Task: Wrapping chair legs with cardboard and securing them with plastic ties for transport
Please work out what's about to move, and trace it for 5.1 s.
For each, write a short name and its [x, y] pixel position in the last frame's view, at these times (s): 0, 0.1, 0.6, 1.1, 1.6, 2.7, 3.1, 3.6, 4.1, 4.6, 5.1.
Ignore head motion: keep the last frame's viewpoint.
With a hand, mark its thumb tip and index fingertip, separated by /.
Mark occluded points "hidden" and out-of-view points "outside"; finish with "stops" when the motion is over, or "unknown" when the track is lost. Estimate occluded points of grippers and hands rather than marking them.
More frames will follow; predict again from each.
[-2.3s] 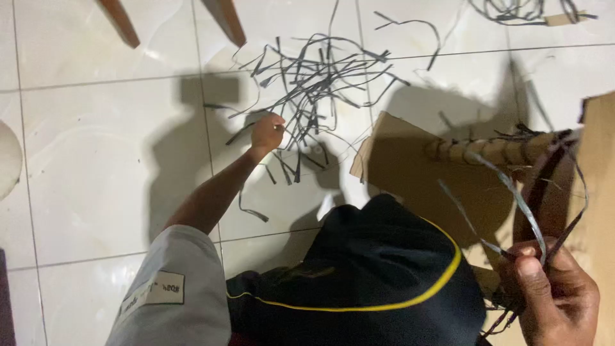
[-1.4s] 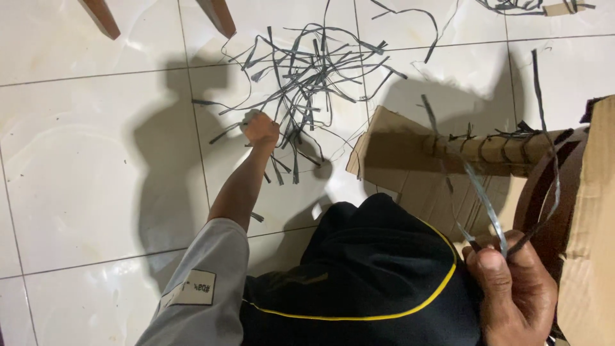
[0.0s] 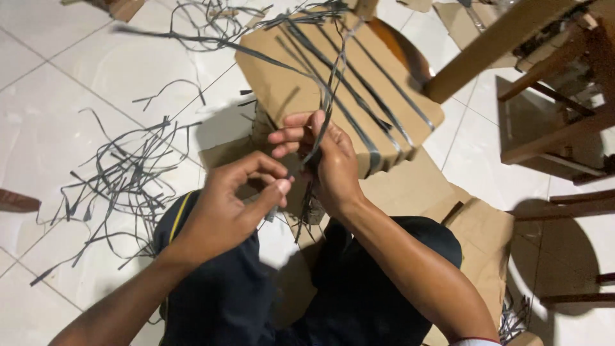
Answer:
bunch of dark plastic ties: [325, 120] [348, 115] [412, 118] [423, 106] [396, 98] [416, 73] [409, 82] [445, 89] [461, 98] [542, 140] [532, 116]
left hand: [286, 187]/[291, 181] [303, 195]/[306, 190] [320, 204]/[323, 199] [344, 115]/[347, 98] [377, 99]/[375, 89] [360, 53]/[372, 70] [390, 97]/[372, 133] [369, 110]/[365, 133] [376, 129]/[364, 145] [392, 113]/[385, 116] [546, 52]/[541, 20]
right hand: [322, 112]/[291, 120] [354, 104]/[322, 111] [427, 101]/[397, 106] [431, 90]/[414, 104] [388, 93]/[383, 100] [421, 63]/[400, 82] [405, 80]/[389, 81] [439, 82]/[425, 88] [460, 89]/[449, 94] [585, 115]/[578, 112] [557, 86]/[548, 93]

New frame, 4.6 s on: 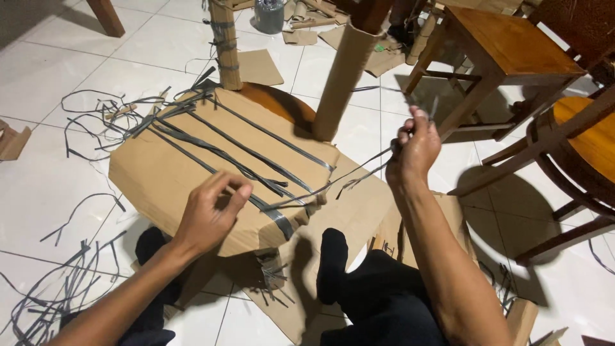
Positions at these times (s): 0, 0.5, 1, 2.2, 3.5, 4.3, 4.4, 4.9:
bunch of dark plastic ties: [404, 142] [393, 118] [381, 89] [378, 85] [391, 70] [398, 73] [398, 72] [402, 65]
single dark plastic tie: hidden hidden hidden [334, 43] [368, 62] [366, 78] [366, 80] [374, 74]
left hand: [251, 190]/[252, 191] [363, 74]/[349, 48] [373, 79]/[361, 61] [343, 42]/[353, 53] [369, 67]/[368, 59] [363, 61]/[370, 47] [363, 69]/[371, 47] [365, 65]/[375, 45]
right hand: [421, 111]/[416, 109] [395, 91]/[391, 99] [363, 59]/[367, 44] [346, 56]/[351, 52] [372, 49]/[376, 59] [368, 77]/[366, 60] [368, 78]/[366, 64] [383, 72]/[374, 61]

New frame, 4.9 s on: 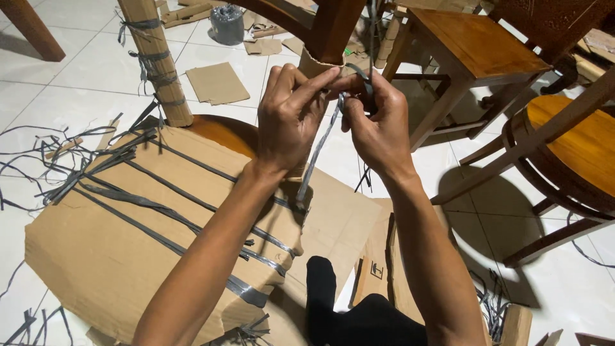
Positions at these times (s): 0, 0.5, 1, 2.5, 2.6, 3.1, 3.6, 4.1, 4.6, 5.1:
bunch of dark plastic ties: [369, 101] [357, 102] [360, 93] [175, 196] [161, 202] stops
single dark plastic tie: [338, 102] [326, 108] [282, 103] [266, 91] [267, 88] [272, 81] [290, 93] [318, 92] [323, 102] [323, 103]
left hand: [327, 90]/[336, 68] [322, 100]/[329, 91] [293, 102]/[297, 98] [268, 89]/[270, 86] [273, 92]/[270, 87] [263, 83]/[262, 78] [280, 135]/[285, 118] [237, 82]/[223, 66] [327, 110]/[303, 91] [326, 102]/[305, 81]
right hand: [348, 100]/[336, 88] [330, 101]/[320, 97] [329, 76]/[298, 95] [213, 177]/[207, 159] [242, 159]/[237, 138] [316, 84]/[296, 69] [286, 119]/[300, 88] [325, 88]/[305, 92] [326, 90]/[314, 95] [331, 97]/[318, 89]

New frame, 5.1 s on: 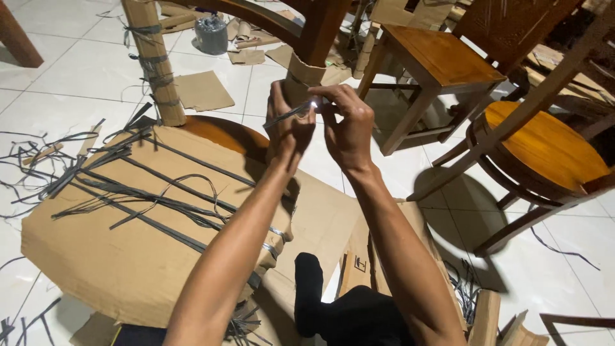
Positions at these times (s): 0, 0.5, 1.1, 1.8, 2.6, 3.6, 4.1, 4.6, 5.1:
single dark plastic tie: [313, 103] [310, 103] [305, 101] [312, 106] [315, 95] [323, 85] [324, 88] [321, 102] [313, 100]
left hand: [314, 104]/[295, 85] [310, 107]/[296, 92] [303, 105]/[280, 89] [309, 113]/[289, 103] [307, 123]/[290, 110] [308, 126]/[297, 124] [302, 102]/[300, 63] [329, 130]/[326, 134] [301, 116]/[299, 125]
right hand: [320, 98]/[309, 90] [312, 91]/[320, 84] [283, 95]/[303, 82] [291, 94]/[301, 81] [340, 89]/[321, 92] [335, 80]/[325, 89] [328, 86]/[322, 95] [317, 94]/[314, 98] [316, 95]/[317, 110]

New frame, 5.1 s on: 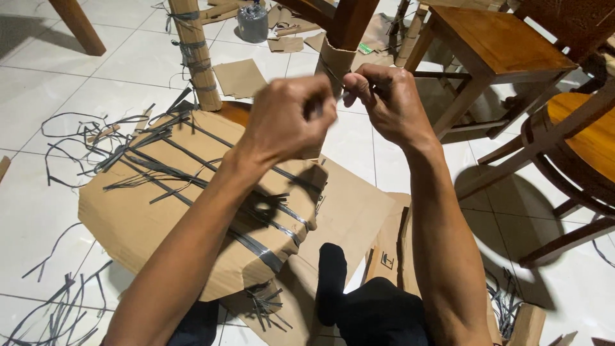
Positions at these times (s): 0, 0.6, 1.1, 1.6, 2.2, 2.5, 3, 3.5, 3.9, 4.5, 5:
single dark plastic tie: [340, 86] [346, 70] [336, 73] [334, 73] [330, 65] [335, 71] [343, 70] [343, 73] [350, 71] [346, 62] [339, 60]
left hand: [328, 102]/[325, 113] [343, 63]/[343, 82] [307, 64]/[327, 74] [262, 53]/[290, 66] [287, 7]/[306, 27] [290, 23]/[293, 52] [292, 34]/[294, 64] [350, 87]/[358, 87] [346, 76]/[350, 60] [327, 76]/[339, 62] [331, 65]/[341, 45]
right hand: [343, 81]/[345, 98] [346, 67]/[359, 77] [350, 72]/[355, 68] [381, 66]/[371, 64] [391, 73]/[366, 94] [342, 97]/[336, 76] [361, 69]/[354, 66] [334, 68]/[338, 64] [339, 77]/[341, 73] [345, 62]/[344, 65] [340, 67]/[339, 60]

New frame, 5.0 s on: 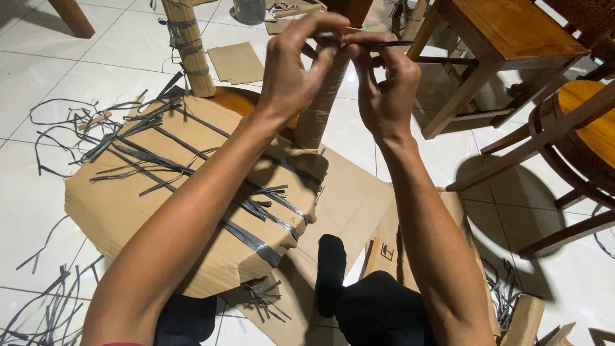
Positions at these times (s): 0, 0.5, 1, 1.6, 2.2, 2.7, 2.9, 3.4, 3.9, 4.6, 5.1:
single dark plastic tie: [346, 40] [334, 44] [325, 41] [347, 51] [353, 37] [336, 41] [331, 42] [323, 45] [336, 45] stops
left hand: [337, 47]/[349, 23] [340, 49]/[335, 32] [253, 25]/[282, 14] outside/[315, 25] [340, 36]/[342, 22] [331, 41]/[332, 38] [329, 45]/[330, 44] [326, 75]/[324, 80] [328, 61]/[329, 30] [330, 52]/[328, 45] [326, 49]/[327, 43]
right hand: [347, 49]/[346, 40] [329, 51]/[340, 46] [344, 51]/[341, 49] [386, 45]/[380, 50] [362, 27]/[358, 29] [351, 41]/[342, 25] [333, 49]/[336, 45] [331, 50]/[329, 41] [334, 48]/[327, 45] [329, 37]/[339, 33] [336, 49]/[335, 39]

